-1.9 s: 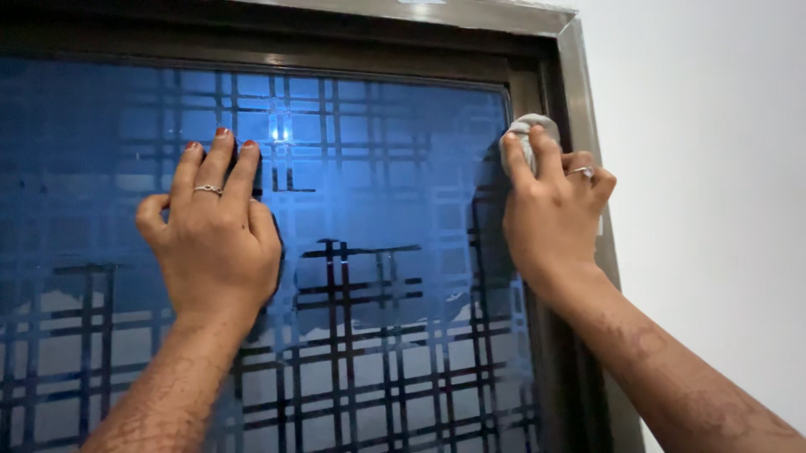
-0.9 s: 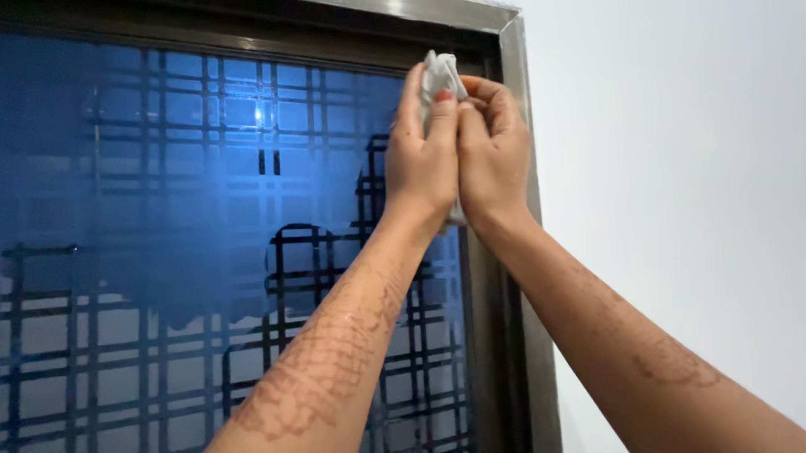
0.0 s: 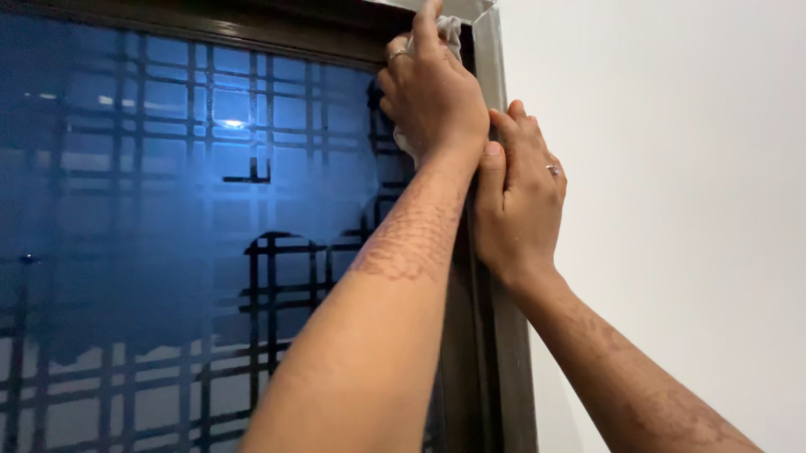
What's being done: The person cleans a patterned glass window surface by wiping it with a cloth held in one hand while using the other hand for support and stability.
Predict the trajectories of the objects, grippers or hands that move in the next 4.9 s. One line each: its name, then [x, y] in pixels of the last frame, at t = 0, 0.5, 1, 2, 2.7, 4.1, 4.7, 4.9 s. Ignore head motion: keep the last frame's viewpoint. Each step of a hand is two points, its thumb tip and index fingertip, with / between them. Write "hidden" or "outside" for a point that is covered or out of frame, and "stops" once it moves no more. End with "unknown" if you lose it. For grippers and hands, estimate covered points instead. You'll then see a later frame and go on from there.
white cleaning cloth: [441, 38] [467, 95] [462, 71] [466, 82] [469, 146] [416, 212] [416, 201] [356, 196]
left hand: [446, 50]/[434, 8] [477, 103]/[467, 77] [467, 75]/[458, 57] [464, 98]/[462, 70] [473, 178]/[474, 151] [417, 185]/[418, 150] [134, 210]/[121, 153] [95, 237]/[82, 186]
right hand: [497, 152]/[495, 117] [495, 152]/[495, 115] [493, 149]/[491, 115] [483, 157]/[488, 114] [486, 162]/[505, 104] [430, 194]/[445, 151] [412, 210]/[429, 151] [356, 214]/[360, 152]

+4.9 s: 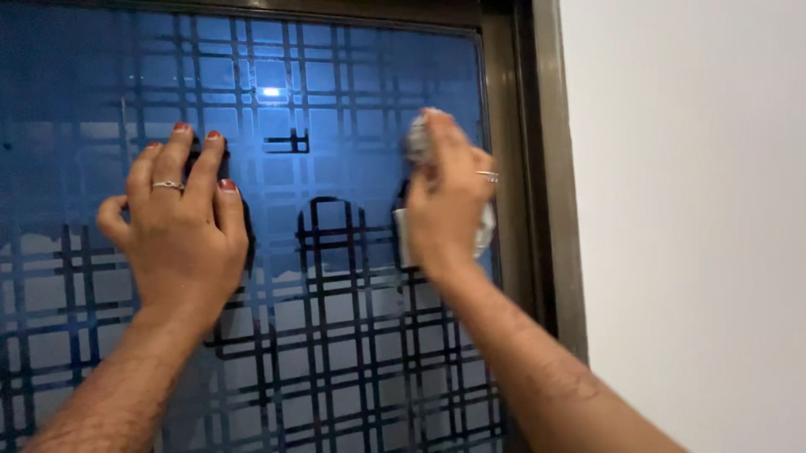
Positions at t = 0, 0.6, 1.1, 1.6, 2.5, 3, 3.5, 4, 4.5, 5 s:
white cleaning cloth: [422, 151] [433, 141] [342, 154] [401, 128] [274, 149] [455, 78] [375, 56] [186, 44] [189, 88] [225, 80]
left hand: [224, 191]/[211, 152] [222, 191]/[212, 149] [224, 190]/[215, 147] [221, 192]/[215, 150] [210, 197]/[199, 148] [208, 200]/[200, 151] [130, 201]/[104, 145] [43, 179]/outside [20, 206]/outside [12, 221]/outside
right hand: [421, 168]/[425, 111] [439, 170]/[429, 119] [344, 189]/[324, 139] [412, 162]/[395, 114] [304, 182]/[263, 139] [456, 97]/[456, 48] [378, 78]/[370, 23] [200, 83]/[161, 18] [219, 127]/[166, 75] [242, 121]/[211, 60]

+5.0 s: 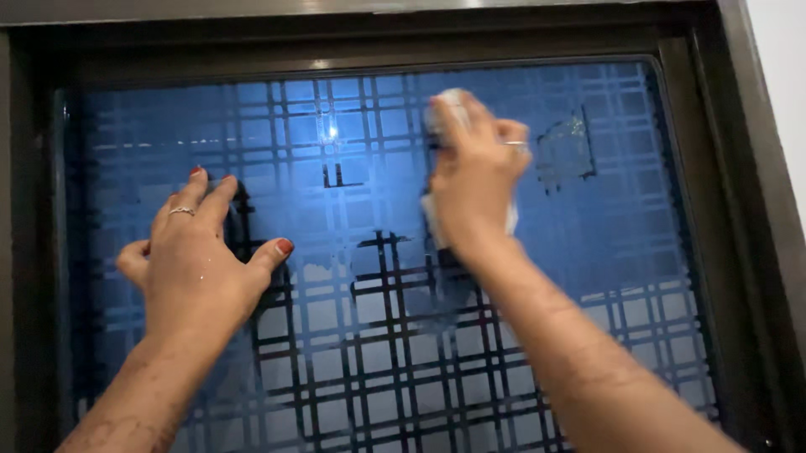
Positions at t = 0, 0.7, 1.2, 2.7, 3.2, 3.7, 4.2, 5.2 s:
white cleaning cloth: [446, 120] [504, 147] [660, 158] [588, 165] [655, 183] [479, 209] [373, 210] [313, 231]
left hand: [284, 252]/[227, 194] [278, 252]/[222, 191] [276, 255]/[221, 196] [278, 258]/[225, 184] [270, 306]/[222, 188] [271, 305]/[226, 190] [270, 307]/[226, 193] [277, 310]/[230, 187]
right hand: [453, 154]/[439, 104] [518, 182]/[494, 135] [660, 182]/[664, 134] [596, 200]/[581, 153] [652, 206]/[653, 159] [481, 244]/[468, 196] [403, 240]/[366, 202] [332, 270]/[293, 229]

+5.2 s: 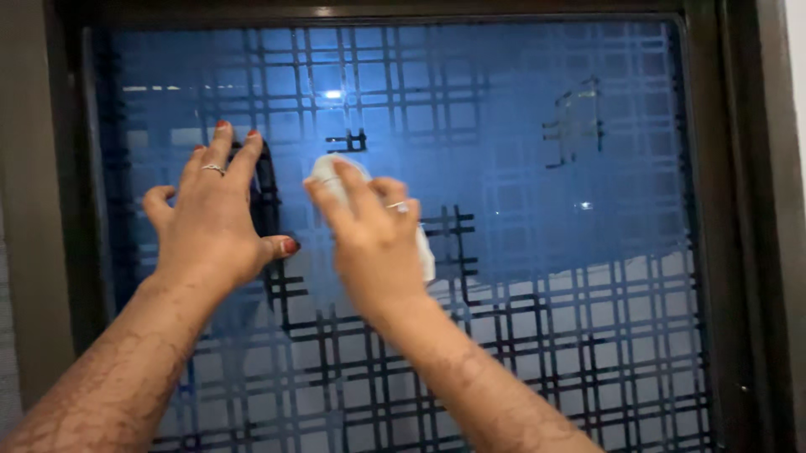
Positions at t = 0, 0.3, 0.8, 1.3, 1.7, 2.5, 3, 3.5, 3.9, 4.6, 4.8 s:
white cleaning cloth: [335, 181] [360, 152] [502, 96] [318, 156] [374, 106] [398, 48] [268, 52] [163, 74] [123, 171] [123, 278] [144, 272]
left hand: [297, 257]/[253, 136] [293, 254]/[252, 138] [156, 216]/[141, 164] [140, 220]/[147, 179] [134, 228]/[137, 177] [111, 218]/[79, 154] [98, 213]/[96, 162] [96, 215]/[99, 174] [80, 223]/[65, 173] [94, 298]/[81, 240] [108, 332]/[84, 269]
right hand: [352, 219]/[317, 177] [378, 190]/[347, 150] [498, 129]/[489, 78] [327, 192]/[295, 154] [389, 136]/[359, 97] [394, 73]/[388, 20] [282, 86]/[248, 37] [196, 116]/[141, 78] [137, 204]/[97, 179] [140, 312]/[110, 295] [175, 303]/[129, 286]

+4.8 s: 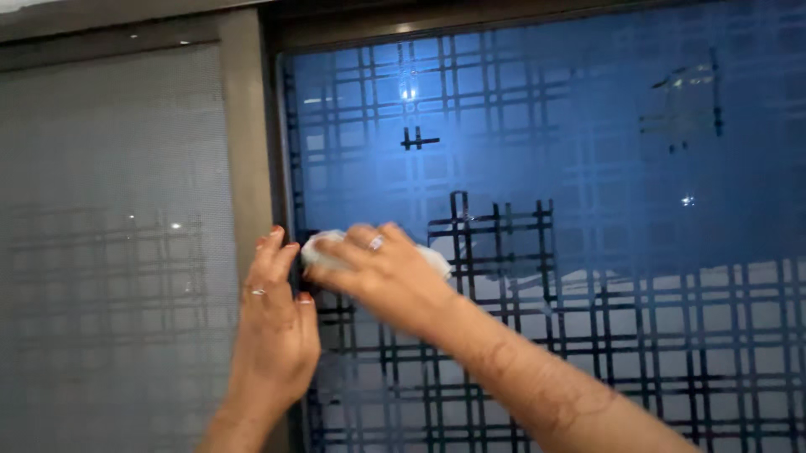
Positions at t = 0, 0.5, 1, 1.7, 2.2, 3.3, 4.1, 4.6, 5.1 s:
white cleaning cloth: [327, 252] [343, 241] [337, 265] [318, 335] [310, 262] [307, 326] [301, 275] [305, 321] [299, 295]
left hand: [302, 298]/[291, 248] [292, 328]/[277, 279] [290, 333]/[273, 291] [282, 343]/[271, 299] stops
right hand: [349, 278]/[318, 262] [355, 274]/[323, 254] [354, 291]/[318, 276] [328, 368]/[301, 345] [309, 311]/[295, 265] [304, 361]/[293, 323] [304, 308]/[287, 270] [304, 350]/[289, 315] [306, 320]/[284, 288]

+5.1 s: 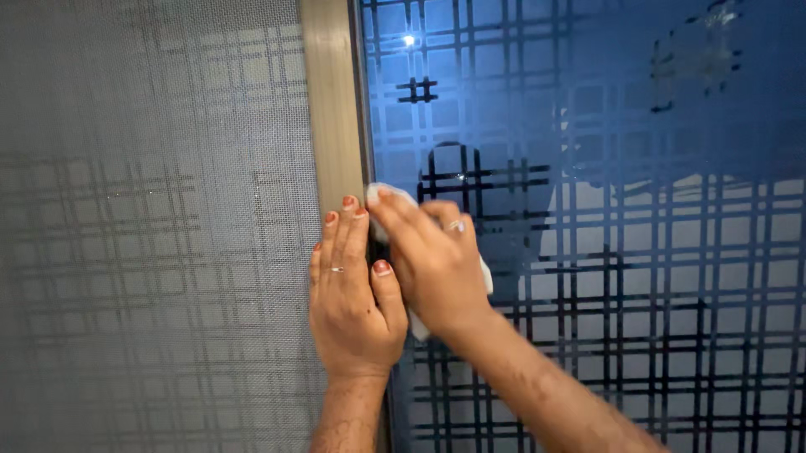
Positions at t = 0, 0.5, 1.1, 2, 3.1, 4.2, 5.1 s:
white cleaning cloth: [390, 205] [396, 240] [398, 253] [405, 241] [423, 262] [442, 251] [457, 223]
right hand: [394, 235]/[376, 195] [396, 271]/[382, 234] [398, 287]/[389, 254] [416, 271]/[398, 236] [437, 294]/[412, 260] [456, 274]/[431, 242] [474, 249]/[451, 217]

